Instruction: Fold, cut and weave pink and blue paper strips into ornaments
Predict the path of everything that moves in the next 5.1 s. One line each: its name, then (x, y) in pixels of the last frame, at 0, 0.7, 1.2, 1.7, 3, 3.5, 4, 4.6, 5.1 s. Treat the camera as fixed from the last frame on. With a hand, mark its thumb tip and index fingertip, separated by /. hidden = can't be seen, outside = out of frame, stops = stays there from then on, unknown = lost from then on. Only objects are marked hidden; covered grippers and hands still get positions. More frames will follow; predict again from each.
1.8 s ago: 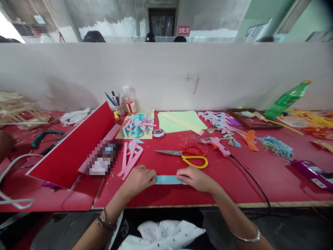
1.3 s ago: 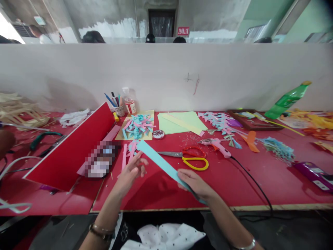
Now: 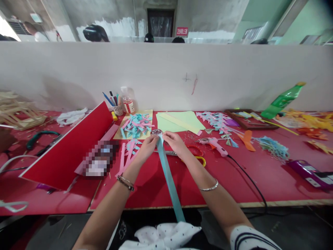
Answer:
light blue paper strip: (170, 181) (169, 181) (169, 182) (174, 182) (168, 179) (167, 176) (168, 170) (168, 158) (163, 154)
left hand: (161, 137)/(161, 142) (160, 133)/(160, 139) (156, 133)/(157, 139) (163, 140)/(165, 143) (162, 141)/(162, 149) (163, 142)/(164, 148) (163, 142)/(165, 147) (164, 144)/(166, 150) (160, 144)/(160, 151)
right hand: (162, 136)/(164, 141) (161, 134)/(164, 141) (163, 137)/(166, 143) (166, 135)/(169, 142) (164, 140)/(167, 149) (166, 139)/(167, 147) (168, 140)/(170, 147) (170, 141)/(172, 150) (167, 145)/(171, 153)

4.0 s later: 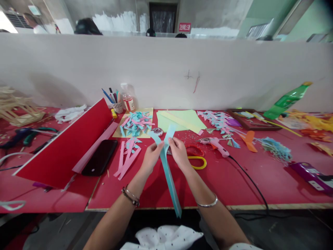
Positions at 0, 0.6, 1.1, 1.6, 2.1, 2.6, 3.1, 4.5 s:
light blue paper strip: (168, 170) (168, 158) (163, 154) (165, 158) (165, 150) (166, 145) (167, 144) (172, 144)
light blue paper strip: hidden (156, 137) (154, 137) (156, 144) (157, 148) (156, 145) (157, 146) (159, 142)
left hand: (163, 142)/(165, 147) (164, 144)/(166, 149) (160, 143)/(160, 151) (162, 145)/(160, 154) (161, 145)/(160, 154) (161, 148)/(160, 157) (163, 151)/(162, 157) (161, 151)/(161, 161)
right hand: (169, 139)/(170, 147) (170, 140)/(172, 149) (168, 144)/(171, 153) (165, 147)/(170, 156) (169, 145)/(173, 154) (164, 149)/(170, 158) (166, 148)/(171, 157) (165, 150)/(170, 162)

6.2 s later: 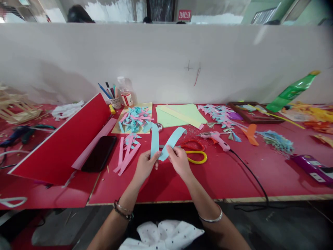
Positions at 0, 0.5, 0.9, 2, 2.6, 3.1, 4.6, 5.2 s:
light blue paper strip: (175, 136) (165, 134) (166, 135) (174, 138) (179, 171) (174, 177) (169, 176) (168, 176)
light blue paper strip: (155, 137) (144, 141) (149, 140) (150, 144) (149, 153) stops
left hand: (160, 151)/(158, 160) (153, 149)/(154, 161) (156, 152)/(157, 168) (146, 174)/(146, 155) (166, 173)/(168, 173) (171, 179)/(173, 176) (163, 176)/(161, 179) (160, 176)/(155, 178)
right hand: (167, 147)/(172, 157) (165, 150)/(167, 161) (162, 152)/(165, 162) (185, 151)/(179, 147) (202, 169)/(193, 168) (178, 183)/(174, 179) (172, 177)/(172, 178) (173, 174)/(175, 176)

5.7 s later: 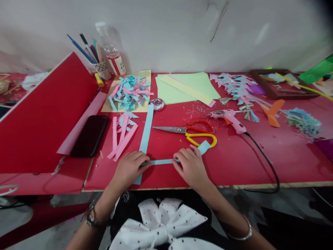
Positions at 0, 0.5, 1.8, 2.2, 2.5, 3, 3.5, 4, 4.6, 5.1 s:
light blue paper strip: (164, 162) (158, 162) (159, 162) (170, 162) (171, 162) (173, 162) (173, 162) (173, 158) (173, 156) (171, 160)
left hand: (152, 164)/(149, 163) (144, 163)/(139, 165) (147, 172)/(153, 163) (158, 180)/(160, 162) (157, 180)/(160, 162) (156, 179)/(159, 161) (156, 179)/(159, 162) (160, 163)/(162, 156) (170, 158)/(163, 162) (165, 163)/(160, 169)
right hand: (173, 160)/(173, 161) (160, 162)/(163, 165) (160, 161)/(163, 161) (174, 162)/(179, 162) (190, 161)/(194, 164) (205, 162)/(208, 166) (218, 162)/(221, 166) (192, 164)/(187, 158) (177, 158)/(176, 159) (181, 157)/(183, 165)

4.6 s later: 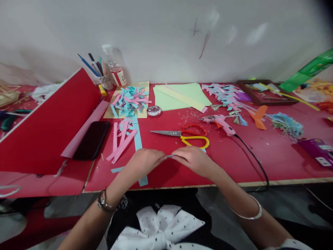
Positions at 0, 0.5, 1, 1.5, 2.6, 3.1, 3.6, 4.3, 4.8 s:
light blue paper strip: (169, 156) (167, 159) (171, 162) (169, 158) (153, 160) (164, 152) (164, 151) (127, 158) (123, 157)
left hand: (166, 158)/(160, 163) (161, 161)/(157, 168) (174, 161)/(168, 172) (160, 159)/(155, 169) (150, 159)/(139, 170) (138, 152)/(126, 161) (126, 152)/(118, 161) (170, 153)/(166, 163) (166, 156)/(161, 160)
right hand: (172, 158)/(172, 160) (175, 156)/(178, 164) (174, 160)/(177, 166) (180, 157)/(185, 166) (157, 160)/(158, 164) (182, 152)/(184, 155) (202, 151)/(206, 154) (184, 149)/(183, 154) (176, 151)/(177, 156)

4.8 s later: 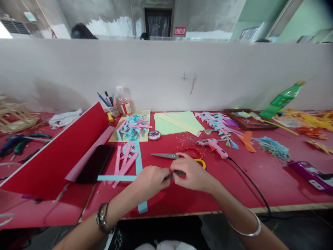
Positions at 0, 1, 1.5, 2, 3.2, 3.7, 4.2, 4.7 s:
light blue paper strip: (127, 178) (118, 184) (161, 174) (164, 167) (162, 174) (150, 174) (162, 181) (173, 159)
left hand: (166, 178)/(162, 183) (160, 178)/(156, 183) (148, 172)/(146, 178) (124, 171)/(120, 177) (156, 175)/(152, 179) (142, 173)/(138, 177) (157, 176)/(153, 183) (114, 157)/(113, 161)
right hand: (176, 173)/(177, 178) (166, 179)/(168, 180) (174, 172)/(179, 178) (202, 160)/(208, 168) (173, 173)/(174, 179) (197, 161)/(193, 164) (165, 178)/(169, 184) (194, 160)/(198, 168)

